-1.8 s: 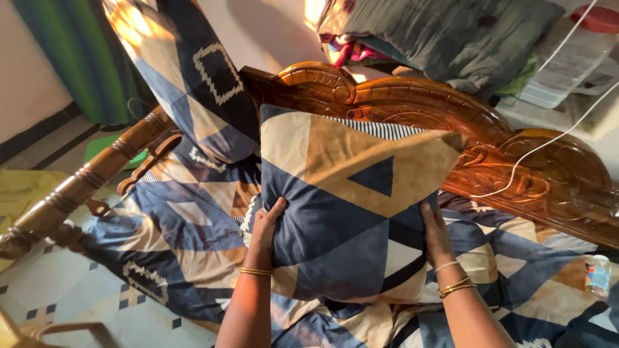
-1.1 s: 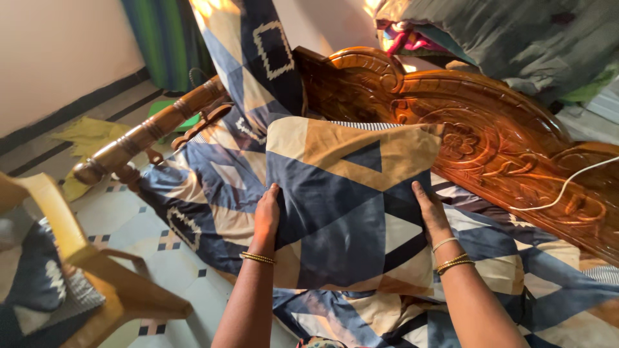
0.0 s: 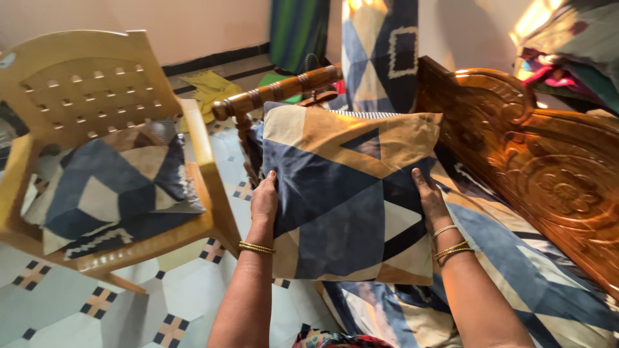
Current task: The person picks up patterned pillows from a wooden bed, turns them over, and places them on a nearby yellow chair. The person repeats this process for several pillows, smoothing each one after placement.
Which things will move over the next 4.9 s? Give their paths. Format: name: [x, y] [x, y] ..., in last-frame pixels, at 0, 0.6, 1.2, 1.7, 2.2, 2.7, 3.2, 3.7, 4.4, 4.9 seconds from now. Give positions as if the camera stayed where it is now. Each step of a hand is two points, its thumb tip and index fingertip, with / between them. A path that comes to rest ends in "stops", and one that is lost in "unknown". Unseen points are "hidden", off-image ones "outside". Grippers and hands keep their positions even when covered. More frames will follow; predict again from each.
square patterned pillow: [350, 196] [260, 190] [203, 184] [176, 164] [146, 156] [126, 148] [135, 153] [118, 142] [125, 150] [130, 153]
left hand: [270, 173]/[273, 177] [185, 182]/[191, 181] [120, 185]/[136, 194] [90, 179]/[105, 185] [61, 172]/[77, 182] [57, 156]/[73, 167] [75, 155]/[88, 167] [113, 126]/[93, 113] [124, 136]/[111, 126] [128, 144]/[114, 131]
right hand: [417, 170]/[415, 171] [319, 153]/[324, 154] [257, 142]/[268, 147] [224, 115]/[235, 122] [185, 107]/[194, 111] [162, 106]/[177, 115] [166, 110]/[183, 118] [126, 135]/[140, 111] [132, 137]/[143, 116] [139, 146]/[146, 123]

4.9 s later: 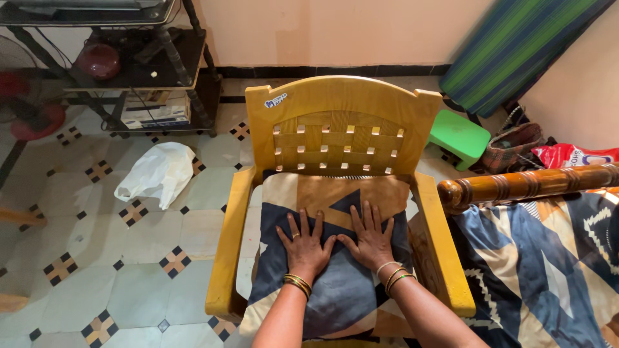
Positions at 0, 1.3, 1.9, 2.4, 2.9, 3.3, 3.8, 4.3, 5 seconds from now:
square patterned pillow: [334, 251] [340, 254] [363, 264] [363, 264] [363, 264] [363, 264] [363, 264] hidden hidden
left hand: [334, 238]/[319, 211] [342, 229]/[323, 203] [412, 227]/[394, 191] [517, 269]/[505, 224] outside outside outside outside outside
right hand: [339, 237]/[354, 206] [348, 234]/[363, 203] [419, 241]/[440, 207] [536, 290]/[561, 259] outside outside outside outside outside

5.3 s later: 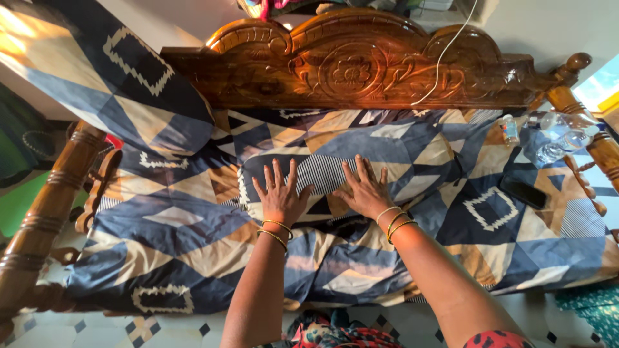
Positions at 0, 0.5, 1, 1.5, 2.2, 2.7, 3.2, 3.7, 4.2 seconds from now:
patterned bolster pillow with red end: [350, 170] [350, 170] [350, 170] [350, 170] [356, 166] [355, 168] [357, 167] [364, 167] [353, 169]
left hand: [313, 187]/[292, 159] [308, 173]/[288, 150] [286, 170]/[261, 158] [275, 170]/[249, 166] [263, 166]/[236, 178] [262, 167]/[232, 177] [255, 169]/[244, 180] [242, 176]/[239, 193] [216, 175]/[218, 186]
right hand: [335, 193]/[346, 161] [326, 180]/[338, 151] [317, 178]/[324, 153] [319, 169]/[322, 147] [382, 149]/[394, 134] [431, 133]/[459, 127] [443, 134]/[462, 136] [466, 126]/[473, 138] [462, 127]/[460, 135]

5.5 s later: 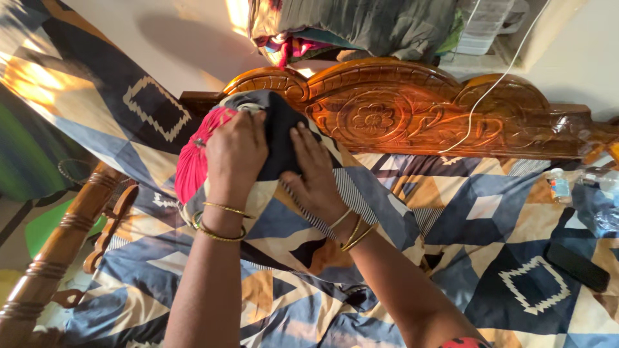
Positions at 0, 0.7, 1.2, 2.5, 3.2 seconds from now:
patterned bolster pillow with red end: [314, 213] [312, 185] [307, 180] [311, 175] [299, 184]
left hand: [261, 113]/[252, 129] [261, 87]/[248, 104] [236, 71]/[225, 86] [238, 87]/[226, 105] [190, 92]/[181, 108]
right hand: [286, 175]/[296, 135] [303, 161]/[314, 128] [339, 158]/[344, 147] [303, 125]/[302, 109] [280, 143]/[289, 132]

